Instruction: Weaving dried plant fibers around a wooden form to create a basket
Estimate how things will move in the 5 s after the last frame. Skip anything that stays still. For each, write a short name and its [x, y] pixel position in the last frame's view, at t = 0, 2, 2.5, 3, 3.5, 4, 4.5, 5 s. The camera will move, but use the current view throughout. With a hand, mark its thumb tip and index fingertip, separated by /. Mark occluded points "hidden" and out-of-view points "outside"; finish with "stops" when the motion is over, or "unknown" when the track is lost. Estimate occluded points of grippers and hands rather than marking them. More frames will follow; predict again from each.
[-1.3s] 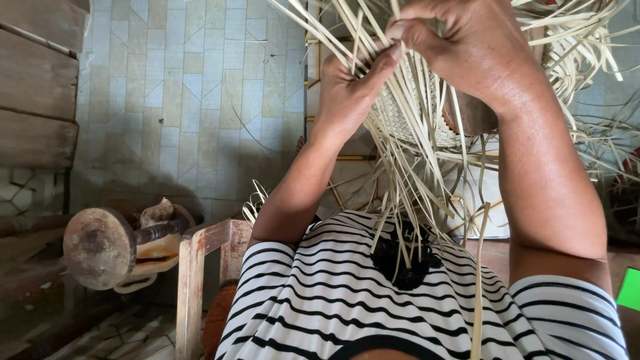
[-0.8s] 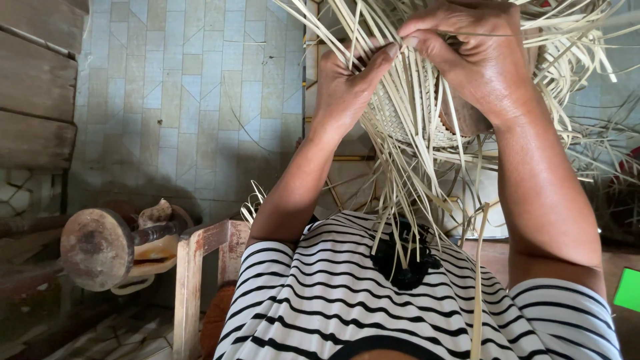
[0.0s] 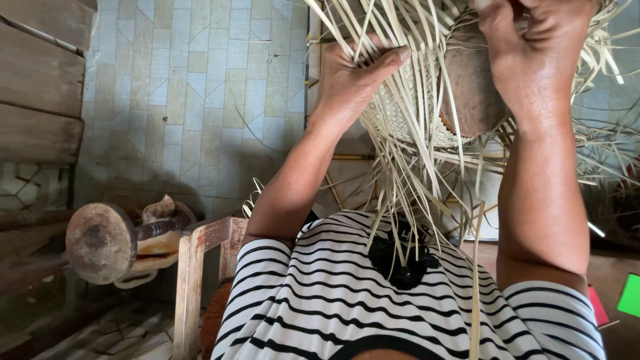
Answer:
partly woven straw basket on a wooden form: [440, 80] [476, 95] [465, 91] [455, 84] [444, 87] [433, 87] [439, 85] [466, 75]
left hand: [402, 59]/[402, 57] [411, 72]/[400, 39] [400, 125]/[357, 78] [384, 112]/[358, 81] [372, 129]/[375, 103] [342, 120]/[354, 122] [349, 120]/[353, 126] [415, 60]/[405, 62]
right hand: [480, 2]/[480, 26] [555, 330]/[549, 326] [525, 320]/[516, 325] [516, 79]/[524, 68] [504, 79]/[497, 80] [410, 139]/[400, 143] [381, 149]/[366, 130] [466, 97]/[447, 89]

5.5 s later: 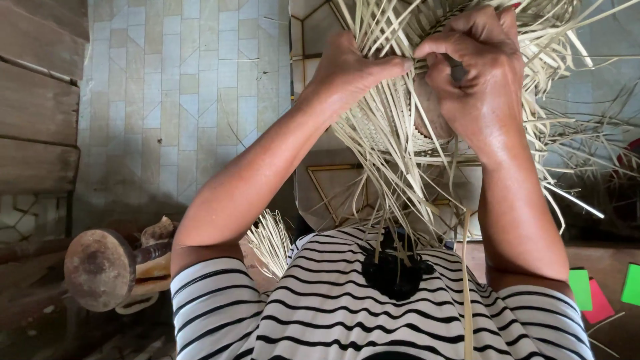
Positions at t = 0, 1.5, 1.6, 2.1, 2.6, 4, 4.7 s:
partly woven straw basket on a wooden form: [430, 90] [427, 82] [425, 81] [406, 96] stops
left hand: [407, 66]/[402, 58] [351, 91]/[344, 101] [347, 86]/[352, 84] [325, 129]/[329, 114] [315, 123]/[325, 114] [315, 124]/[322, 115] [319, 118]/[324, 110]
right hand: [442, 60]/[419, 48] [312, 162]/[282, 166] [303, 172]/[279, 172] [275, 188]/[275, 188] [426, 111]/[440, 84] [316, 116]/[312, 110] [325, 140]/[323, 139]

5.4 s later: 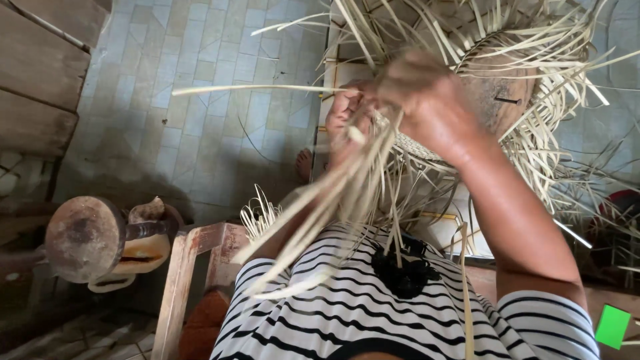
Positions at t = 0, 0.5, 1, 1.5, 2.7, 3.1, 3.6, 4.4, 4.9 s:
partly woven straw basket on a wooden form: [460, 95] [463, 96] [465, 98] [465, 98] [470, 97] [472, 99] [471, 97] [470, 101] [475, 99]
left hand: [368, 107]/[367, 89] [379, 103]/[383, 104] [379, 105]/[376, 93] [389, 100]/[391, 94] [363, 108]/[368, 100] [385, 101]/[382, 88] [392, 89]/[396, 81] [399, 96]/[404, 83] [399, 96]/[398, 77]
right hand: [376, 107]/[377, 99] [373, 95]/[370, 86] [386, 99]/[391, 97] [398, 74]/[380, 68] [368, 71]/[383, 56] [395, 72]/[399, 72] [398, 119]/[398, 113] [404, 80]/[405, 70] [402, 74]/[398, 70]

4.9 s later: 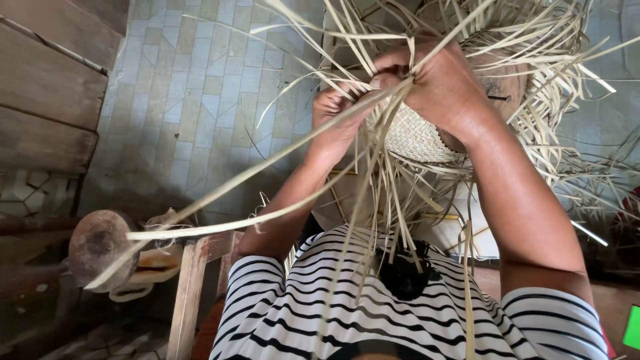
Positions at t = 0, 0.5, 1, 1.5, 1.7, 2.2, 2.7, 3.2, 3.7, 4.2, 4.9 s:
left hand: [377, 101]/[375, 83] [389, 94]/[392, 89] [386, 99]/[388, 84] [385, 91]/[389, 87] [389, 95]/[391, 90] [388, 93]/[389, 74] [393, 93]/[395, 86] [398, 92]/[389, 68] [399, 88]/[400, 85] [402, 87]/[401, 67] [407, 82]/[404, 83]
right hand: [377, 80]/[373, 76] [393, 128]/[392, 127] [360, 60]/[353, 41] [398, 120]/[391, 110] [396, 89]/[394, 85] [390, 77]/[390, 71] [398, 53]/[390, 64] [400, 79]/[402, 79] [410, 61]/[403, 63] [404, 61]/[401, 53] [417, 102]/[413, 92]

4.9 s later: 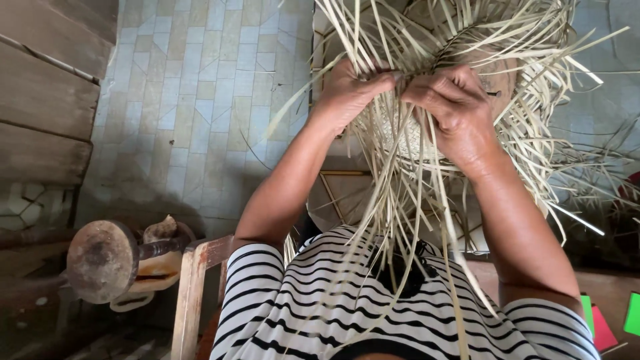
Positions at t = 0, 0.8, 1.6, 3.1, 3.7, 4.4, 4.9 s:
left hand: [396, 80]/[393, 80] [399, 81]/[393, 72] [401, 79]/[398, 65] [408, 75]/[402, 79] [402, 78]/[403, 65] [415, 77]/[412, 62] [409, 75]/[404, 75]
right hand: [408, 99]/[403, 89] [410, 74]/[408, 71] [402, 49]/[399, 54] [398, 28]/[393, 41] [411, 63]/[405, 53] [406, 42]/[394, 40] [421, 61]/[411, 62]

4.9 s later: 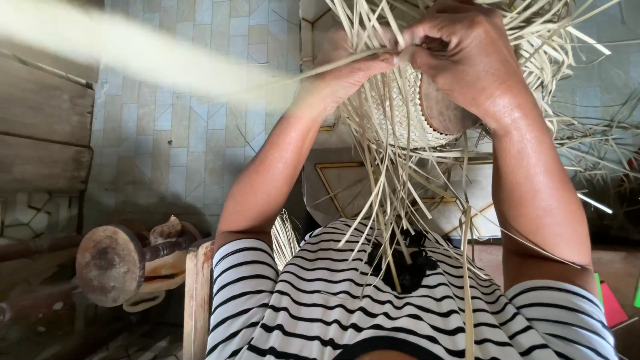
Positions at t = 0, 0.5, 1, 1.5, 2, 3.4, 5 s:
left hand: [398, 62]/[393, 62] [408, 63]/[402, 55] [403, 63]/[402, 55] [405, 52]/[401, 37] [411, 53]/[414, 36] [416, 56]/[409, 41] [416, 50]/[409, 24]
right hand: [408, 46]/[397, 49] [417, 60]/[413, 57] [397, 24]/[387, 33] [422, 35]/[407, 36] [412, 39]/[402, 42] [415, 10]/[423, 21] [422, 61]/[425, 64]

